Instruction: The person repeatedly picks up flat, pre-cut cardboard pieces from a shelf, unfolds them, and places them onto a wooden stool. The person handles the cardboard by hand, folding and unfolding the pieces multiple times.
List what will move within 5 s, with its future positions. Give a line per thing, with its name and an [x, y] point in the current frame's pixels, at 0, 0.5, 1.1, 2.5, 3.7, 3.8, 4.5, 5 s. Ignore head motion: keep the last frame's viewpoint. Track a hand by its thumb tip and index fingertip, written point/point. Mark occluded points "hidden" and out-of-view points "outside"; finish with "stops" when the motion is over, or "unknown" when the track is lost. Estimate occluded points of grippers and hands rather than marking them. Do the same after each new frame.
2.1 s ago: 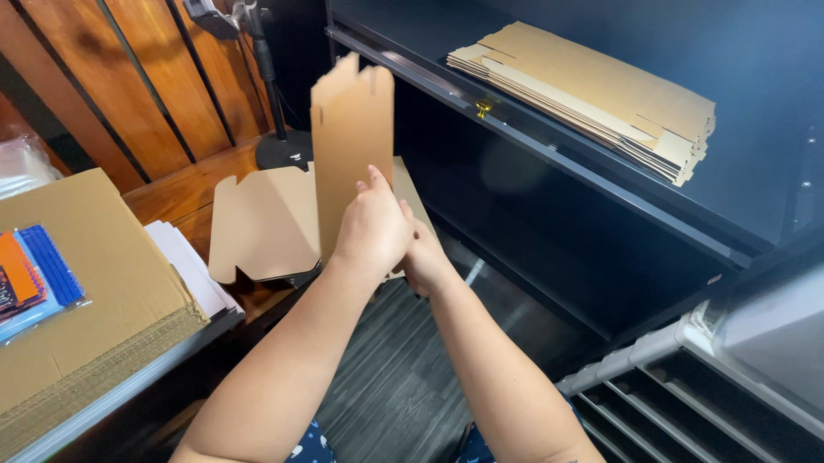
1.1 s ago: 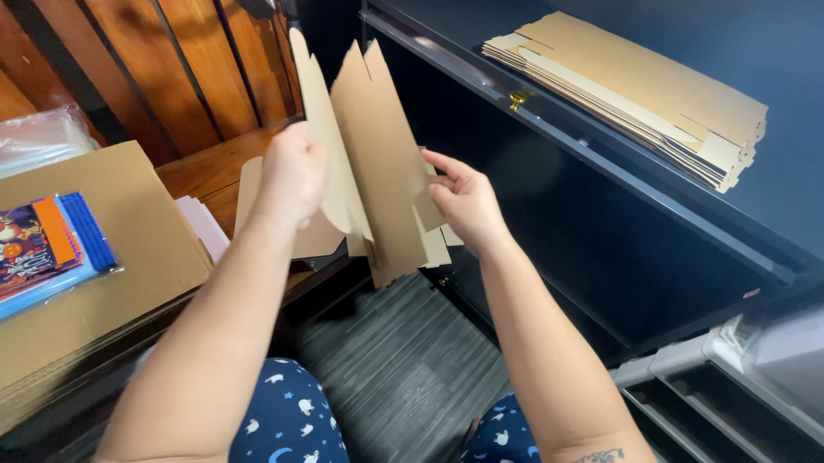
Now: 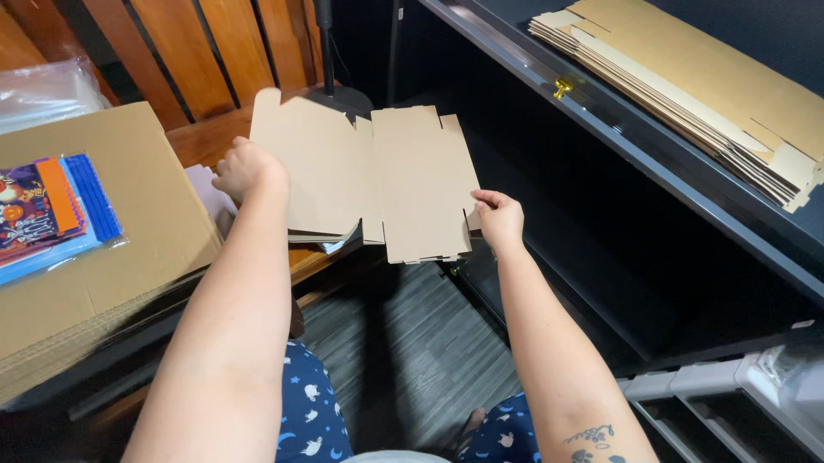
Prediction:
left hand: [241, 157]/[244, 150] [242, 179]/[242, 172] [251, 190]/[254, 188] [378, 212]/[374, 195] [365, 201]/[363, 201] [366, 199]/[366, 201] [362, 196]/[367, 202] [360, 195]/[366, 202]
right hand: [478, 204]/[475, 193] [472, 213]/[474, 202] [466, 218]/[471, 209] [485, 236]/[493, 217] [556, 315]/[553, 309] [554, 314]/[550, 309] [545, 316]/[542, 311] [542, 316]/[539, 310]

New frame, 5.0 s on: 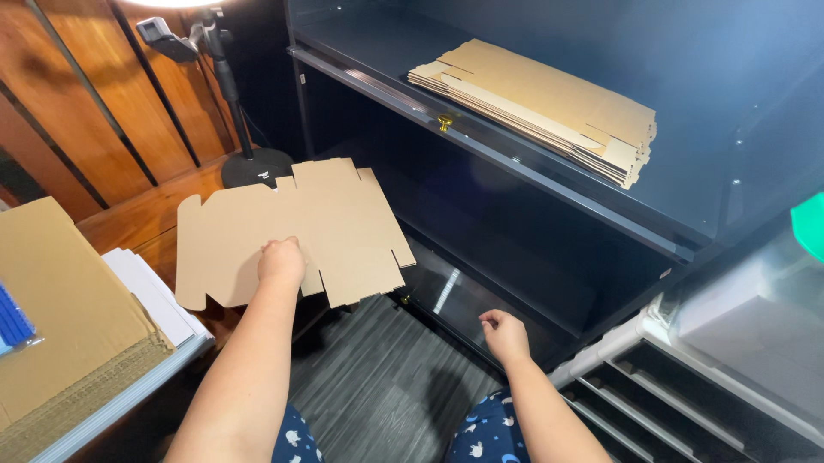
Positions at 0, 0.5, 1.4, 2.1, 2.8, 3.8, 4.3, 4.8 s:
die-cut brown cardboard box blank: [539, 96] [539, 96] [539, 96] [539, 96] [539, 96] [540, 88] [550, 89] [544, 70]
left hand: [289, 248]/[297, 253] [289, 248]/[296, 253] [288, 248]/[295, 248] [291, 247]/[296, 247] [421, 157]/[420, 145] [520, 169]/[523, 125] [518, 173]/[524, 128] [533, 119]/[529, 112]
right hand: [484, 324]/[480, 319] [483, 323]/[480, 319] [483, 323]/[480, 319] [474, 309]/[470, 304] [580, 134]/[596, 121] [562, 148]/[581, 131] [570, 137]/[583, 128] [582, 93]/[580, 94]

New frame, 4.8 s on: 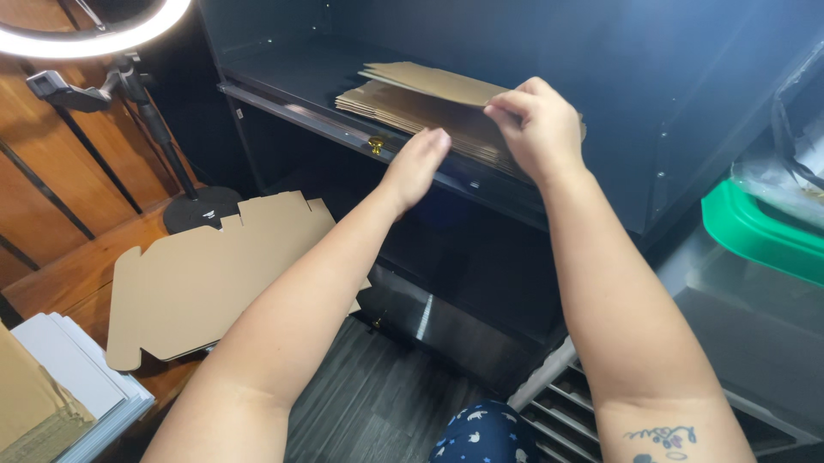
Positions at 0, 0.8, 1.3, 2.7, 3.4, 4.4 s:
die-cut brown cardboard box blank: [457, 87] [433, 125] [433, 123] [256, 234] [241, 259] [247, 271]
left hand: [445, 136]/[448, 128] [409, 155]/[397, 136] [400, 159]/[389, 141] [128, 272]/[133, 254] [98, 272]/[102, 270] [107, 316]/[115, 311]
right hand: [489, 107]/[489, 108] [448, 172]/[451, 153] [471, 155]/[456, 146] [330, 203]/[327, 186] [351, 257]/[356, 244] [356, 281]/[362, 271]

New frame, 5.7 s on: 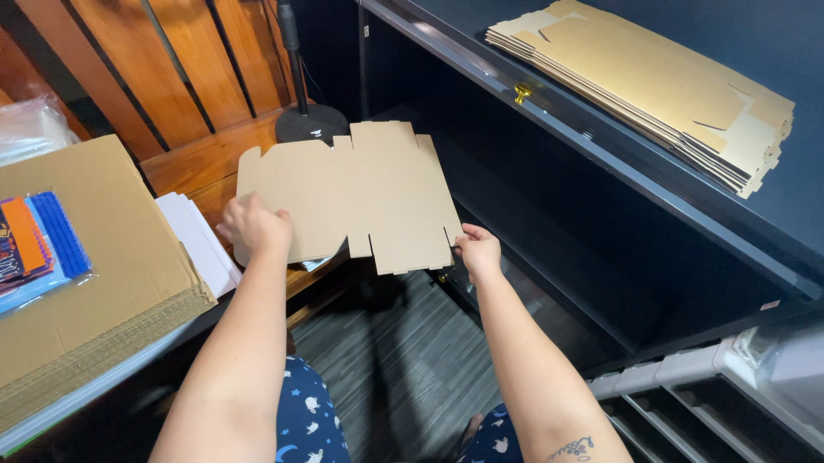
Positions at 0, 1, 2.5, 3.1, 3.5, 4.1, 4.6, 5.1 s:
left hand: [281, 213]/[255, 197] [341, 222]/[325, 204] [343, 221]/[327, 206] [343, 221]/[327, 205] [343, 221]/[327, 207] [367, 204]/[352, 191] [513, 102]/[519, 94] [592, 100]/[594, 76]
right hand: [456, 237]/[462, 226] [464, 240]/[470, 230] [467, 241]/[472, 232] [467, 242]/[472, 233] [465, 242]/[471, 234] [482, 222]/[488, 212] [689, 117]/[693, 106] [691, 147]/[721, 128]

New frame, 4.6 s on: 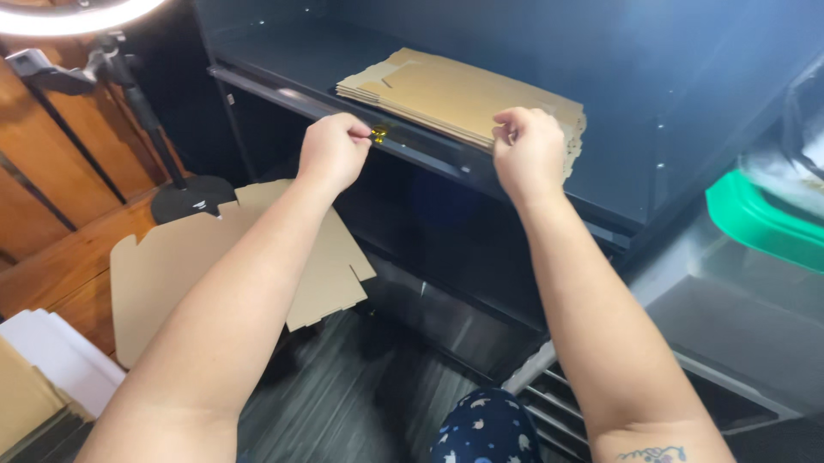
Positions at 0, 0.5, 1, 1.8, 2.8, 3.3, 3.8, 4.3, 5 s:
die-cut brown cardboard box blank: [460, 98] [460, 98] [465, 97] [447, 105] [369, 142] [299, 183] [266, 233] [271, 242] [231, 236]
left hand: [363, 143]/[366, 136] [427, 130]/[424, 110] [428, 133]/[422, 113] [418, 118]/[369, 119] [340, 156]/[313, 139] [242, 205]/[232, 179] [212, 252]/[201, 227] [232, 246]/[214, 230] [248, 222]/[249, 225]
right hand: [500, 130]/[499, 122] [509, 153]/[525, 134] [508, 151]/[519, 132] [485, 149]/[490, 136] [456, 148]/[464, 134] [377, 182]/[385, 171] [327, 236]/[330, 220] [316, 250]/[322, 229] [258, 278]/[242, 237]

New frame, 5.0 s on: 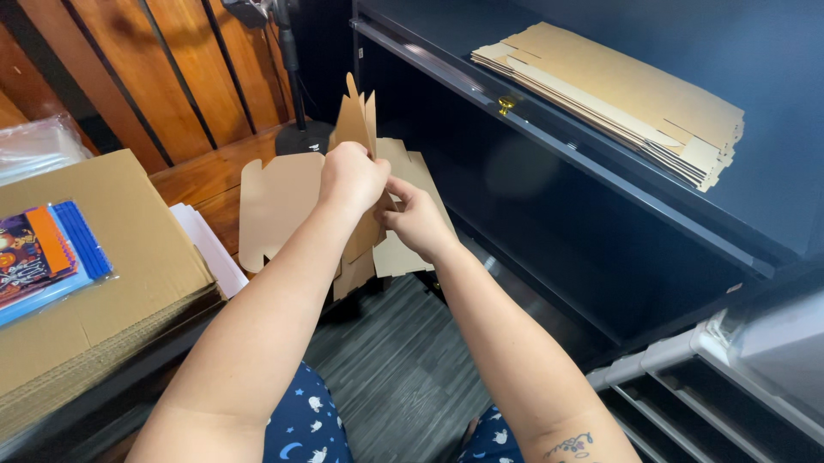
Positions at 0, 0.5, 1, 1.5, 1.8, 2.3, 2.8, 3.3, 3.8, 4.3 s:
die-cut brown cardboard box blank: [359, 174] [350, 181] [347, 179] [350, 192] [349, 200] [347, 204] stops
left hand: [376, 164]/[374, 168] [324, 157]/[328, 170] [263, 153]/[276, 137] [246, 183]/[253, 184] [228, 192]/[239, 191] [235, 220]/[238, 219] [246, 227]/[243, 223] [262, 227]/[247, 226] stops
right hand: [375, 217]/[369, 177] [375, 232]/[378, 176] [444, 186]/[447, 167] [450, 215]/[455, 199] [450, 228]/[461, 212] [444, 236]/[454, 224] [446, 238]/[455, 226] stops

